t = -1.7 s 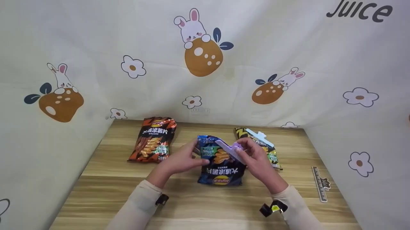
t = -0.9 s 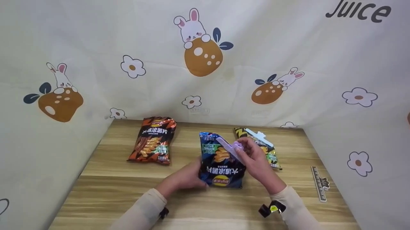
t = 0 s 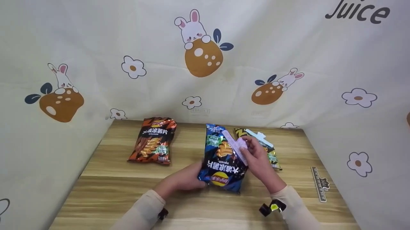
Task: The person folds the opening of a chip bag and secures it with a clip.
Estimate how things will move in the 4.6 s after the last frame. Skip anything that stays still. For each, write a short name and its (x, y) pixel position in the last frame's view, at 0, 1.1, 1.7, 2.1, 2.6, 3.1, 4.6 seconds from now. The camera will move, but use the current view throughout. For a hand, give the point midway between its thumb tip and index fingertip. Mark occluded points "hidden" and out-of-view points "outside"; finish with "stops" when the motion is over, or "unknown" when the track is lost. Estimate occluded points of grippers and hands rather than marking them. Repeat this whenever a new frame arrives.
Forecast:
blue chip bag: (223, 160) (218, 149) (217, 143) (216, 138) (216, 135) (216, 133) (214, 146)
lilac bag clip: (236, 146) (228, 133) (226, 127) (226, 123) (224, 120) (224, 118) (218, 132)
left hand: (208, 175) (204, 165) (204, 157) (203, 153) (204, 150) (203, 149) (203, 162)
right hand: (238, 145) (229, 131) (226, 124) (225, 120) (224, 117) (223, 115) (219, 131)

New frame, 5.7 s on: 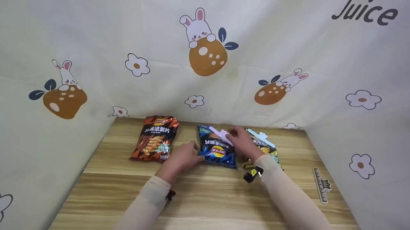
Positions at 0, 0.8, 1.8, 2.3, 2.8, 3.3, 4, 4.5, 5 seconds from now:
red-orange chip bag: (156, 138) (156, 138) (156, 138) (156, 138) (156, 138) (154, 137) (155, 139) (159, 135) (175, 137)
left hand: (199, 156) (201, 162) (155, 133) (144, 131) (148, 137) (144, 132) (144, 134) (149, 131) (165, 134)
right hand: (224, 135) (231, 162) (233, 164) (234, 166) (234, 168) (234, 168) (234, 169) (234, 167) (232, 164)

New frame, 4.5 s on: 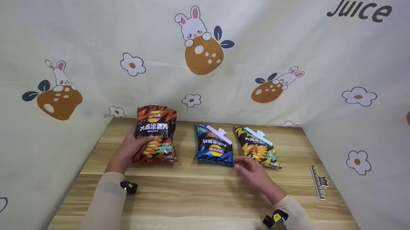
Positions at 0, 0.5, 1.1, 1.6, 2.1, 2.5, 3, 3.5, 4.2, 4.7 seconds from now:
red-orange chip bag: (156, 135) (172, 136) (196, 142) (212, 147) (224, 150) (227, 151) (226, 151) (226, 152) (223, 161) (224, 163)
left hand: (146, 131) (162, 134) (188, 140) (203, 145) (214, 148) (216, 149) (216, 149) (215, 150) (217, 162) (216, 164)
right hand: (232, 165) (229, 163) (228, 156) (229, 151) (234, 148) (234, 149) (232, 149) (230, 153) (228, 163) (228, 167)

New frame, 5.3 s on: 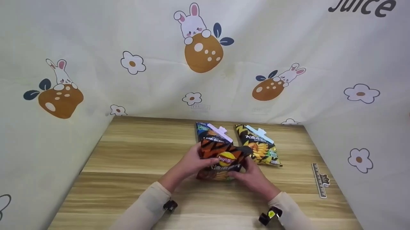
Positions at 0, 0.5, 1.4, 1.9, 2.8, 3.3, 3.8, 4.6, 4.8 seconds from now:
left hand: (217, 153) (215, 148) (221, 155) (223, 154) (223, 153) (222, 152) (220, 151) (223, 146) (222, 146)
right hand: (228, 165) (228, 165) (229, 164) (229, 164) (237, 157) (238, 158) (238, 157) stops

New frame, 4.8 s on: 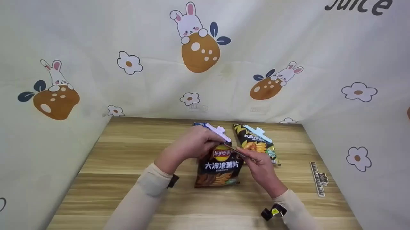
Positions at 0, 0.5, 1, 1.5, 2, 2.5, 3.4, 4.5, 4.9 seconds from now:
right hand: (237, 154) (234, 156) (232, 157) (231, 161) (231, 158) (233, 159) (235, 159) (259, 154) (292, 156)

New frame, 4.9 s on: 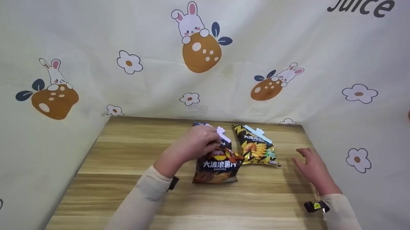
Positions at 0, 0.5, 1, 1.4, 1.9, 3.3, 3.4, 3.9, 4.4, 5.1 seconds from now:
black-and-white bag clip: (319, 180) (319, 180) (317, 180) (317, 180) (315, 179) (276, 151) (273, 150) (260, 150) (252, 148) (247, 150)
right hand: (292, 157) (314, 169) (316, 178) (315, 181) (312, 180) (278, 151) (275, 150) (261, 149) (254, 149) (249, 153)

